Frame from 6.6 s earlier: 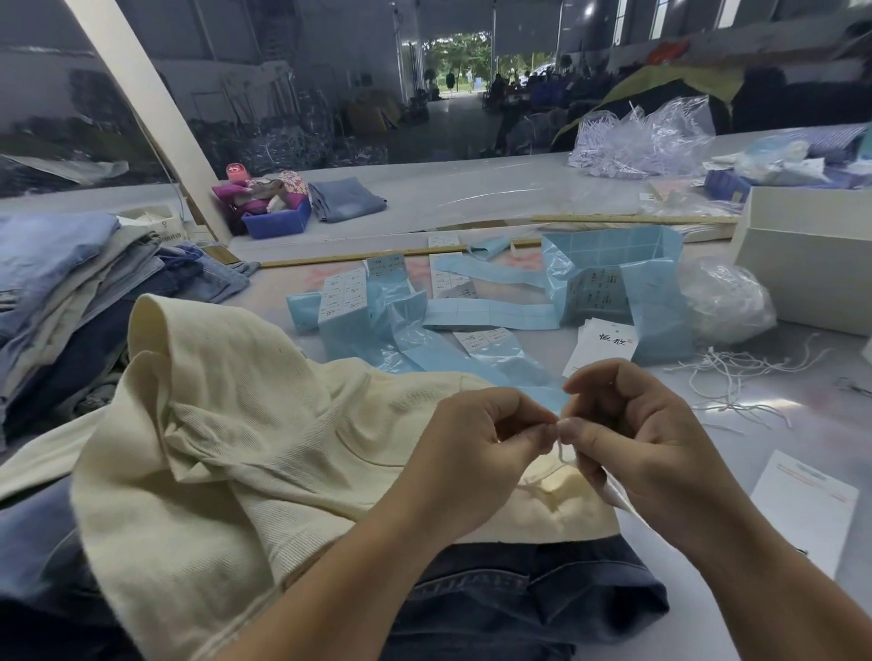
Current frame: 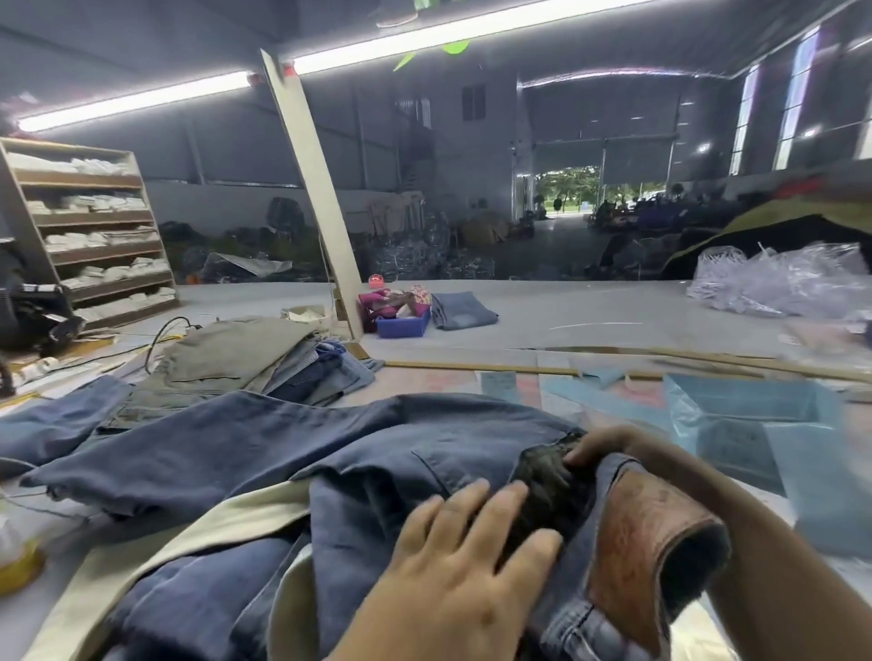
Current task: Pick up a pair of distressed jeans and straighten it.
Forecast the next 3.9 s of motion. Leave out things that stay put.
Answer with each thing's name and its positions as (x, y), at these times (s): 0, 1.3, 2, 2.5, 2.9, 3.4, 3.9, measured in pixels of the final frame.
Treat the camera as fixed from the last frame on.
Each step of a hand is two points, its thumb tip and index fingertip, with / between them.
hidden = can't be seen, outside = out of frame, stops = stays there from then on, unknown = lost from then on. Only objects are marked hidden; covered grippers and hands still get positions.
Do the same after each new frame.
distressed blue jeans: hidden hidden hidden (438, 526) (484, 514) (567, 551) (511, 582)
left hand: (527, 630)/(550, 585) (429, 542)/(419, 504) (285, 485)/(302, 422) (485, 600)/(470, 438) (511, 562)/(534, 516) (559, 578)/(569, 571) (525, 510)/(557, 522)
right hand: (559, 486)/(547, 486) (597, 518)/(542, 440) (604, 539)/(553, 480) (597, 516)/(555, 495) (649, 584)/(633, 551) (617, 572)/(605, 509) (642, 552)/(624, 525)

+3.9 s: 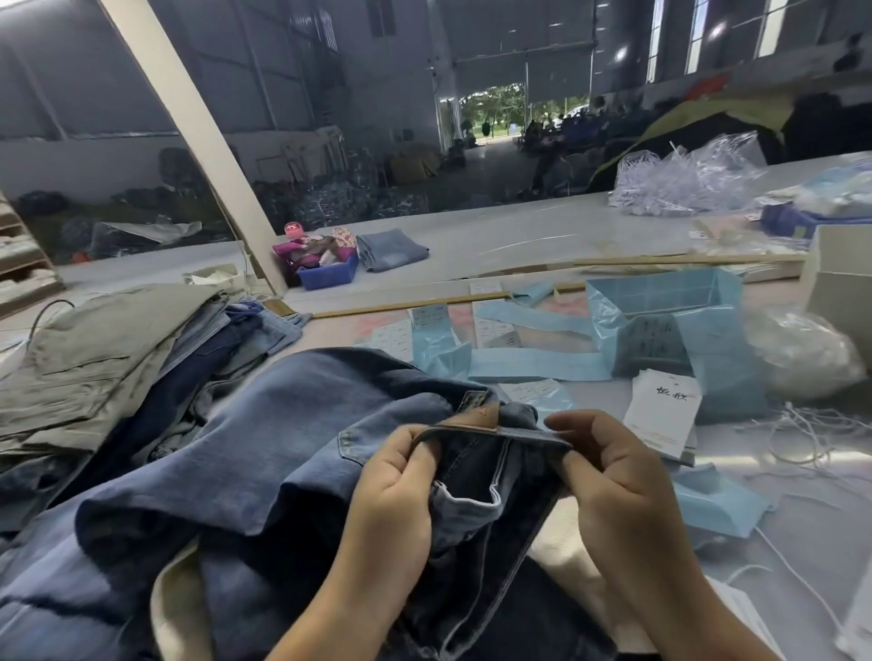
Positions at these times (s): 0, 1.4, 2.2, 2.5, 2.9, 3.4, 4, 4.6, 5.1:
distressed blue jeans: (429, 511) (353, 538) (341, 556) (330, 549) (320, 537) (339, 536) (356, 563) (334, 564) (330, 553)
left hand: (439, 437)/(470, 442) (438, 383)/(395, 402) (444, 455)/(453, 403) (425, 444)/(456, 413) (416, 425)/(434, 390) (589, 591)/(517, 546) (424, 496)/(448, 504) (503, 534)/(456, 535) (478, 520)/(484, 533)
right hand: (558, 453)/(537, 432) (566, 441)/(552, 428) (530, 510)/(536, 435) (541, 549)/(518, 550) (509, 609)/(516, 627) (593, 561)/(597, 514) (559, 503)/(548, 486) (491, 466)/(487, 460) (485, 564)/(534, 594)

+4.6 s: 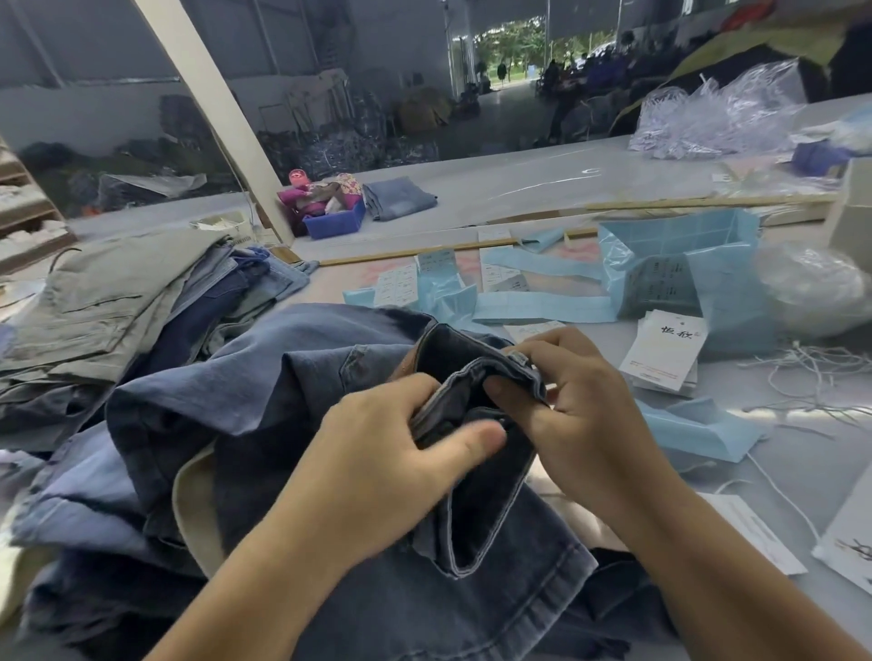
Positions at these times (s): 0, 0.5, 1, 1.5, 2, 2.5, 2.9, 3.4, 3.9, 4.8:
left hand: (492, 429)/(449, 436) (472, 427)/(478, 442) (490, 427)/(472, 440) (517, 406)/(562, 372) (523, 444)/(541, 381) (495, 428)/(522, 380) (507, 418)/(531, 377) (527, 450)/(537, 382) (519, 460)/(534, 380) (506, 452)/(530, 384)
right hand: (485, 378)/(482, 373) (475, 460)/(523, 493) (500, 463)/(490, 463) (541, 479)/(532, 496) (535, 442)/(541, 499) (533, 488)/(523, 488) (542, 469)/(536, 491) (522, 484)/(544, 509) (552, 498)/(554, 506) (544, 520)/(553, 525)

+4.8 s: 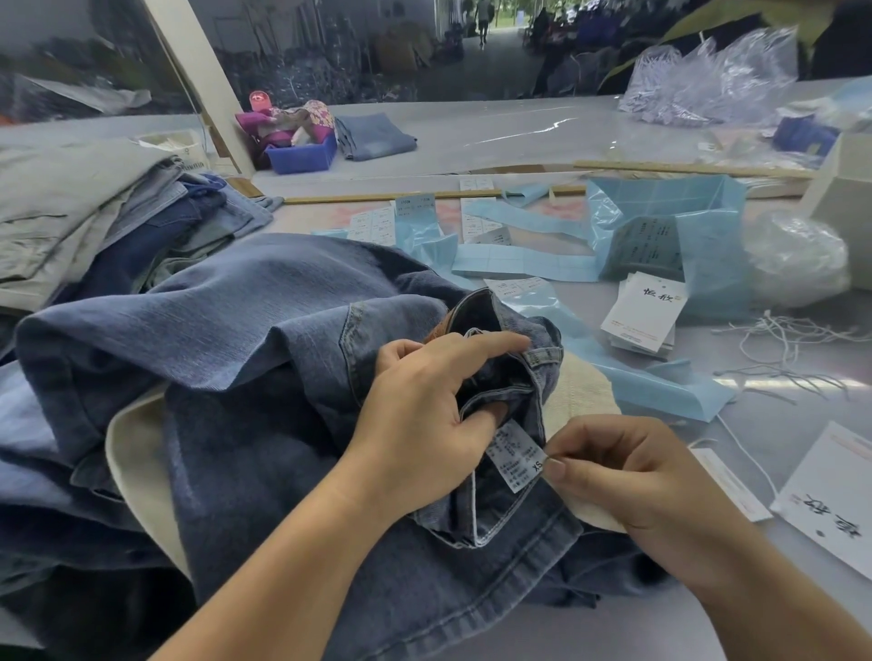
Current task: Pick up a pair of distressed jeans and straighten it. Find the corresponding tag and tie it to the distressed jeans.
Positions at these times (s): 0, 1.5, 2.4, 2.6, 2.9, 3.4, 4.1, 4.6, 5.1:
distressed blue jeans: (300, 409) (361, 337) (350, 328) stops
long blue-backed label strip: (396, 229) (396, 229) (364, 233) (358, 227) (348, 221) (347, 234) (357, 234) (369, 231) (331, 245)
left hand: (494, 403)/(527, 331) (425, 272)/(390, 270) (344, 267)/(346, 273) (312, 249)/(318, 257) (311, 248)/(313, 253) (302, 258)/(287, 253) (304, 262)/(308, 233) (372, 221)/(343, 181) (329, 258)/(328, 223)
right hand: (531, 473)/(539, 479) (419, 155)/(420, 157) (394, 288)/(402, 278) (393, 283)/(409, 267) (398, 285)/(409, 279) (410, 250)/(408, 250) (435, 265)/(418, 262) (409, 252)/(405, 236) (414, 263)/(426, 260)

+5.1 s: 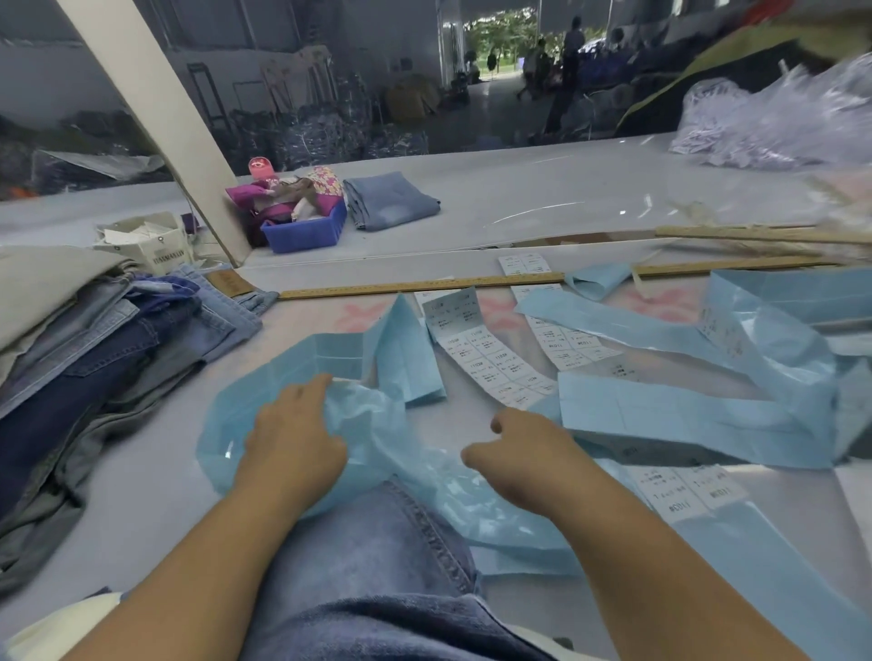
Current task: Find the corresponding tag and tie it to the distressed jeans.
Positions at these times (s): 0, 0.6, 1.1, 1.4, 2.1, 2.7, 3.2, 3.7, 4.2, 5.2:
blue-backed strip of 1103# XS labels: (688, 418) (688, 418) (663, 422) (658, 422) (627, 429) (611, 444) (605, 395) (616, 401) (622, 400) (640, 404)
left hand: (330, 431)/(329, 368) (558, 487)/(554, 467) (605, 441)/(598, 434) (615, 445)/(597, 411) (605, 413)/(602, 434) (572, 436)/(576, 445) (593, 378)/(614, 380) (636, 416)/(611, 380) (639, 416)/(626, 381) (637, 432)/(653, 438)
right hand: (472, 447)/(485, 425) (624, 489)/(624, 457) (660, 473)/(653, 442) (669, 466)/(673, 447) (735, 416)/(697, 401) (696, 435)/(710, 413) (662, 441)/(646, 431) (676, 453)/(660, 401) (673, 442)/(695, 386) (694, 427)/(696, 420)

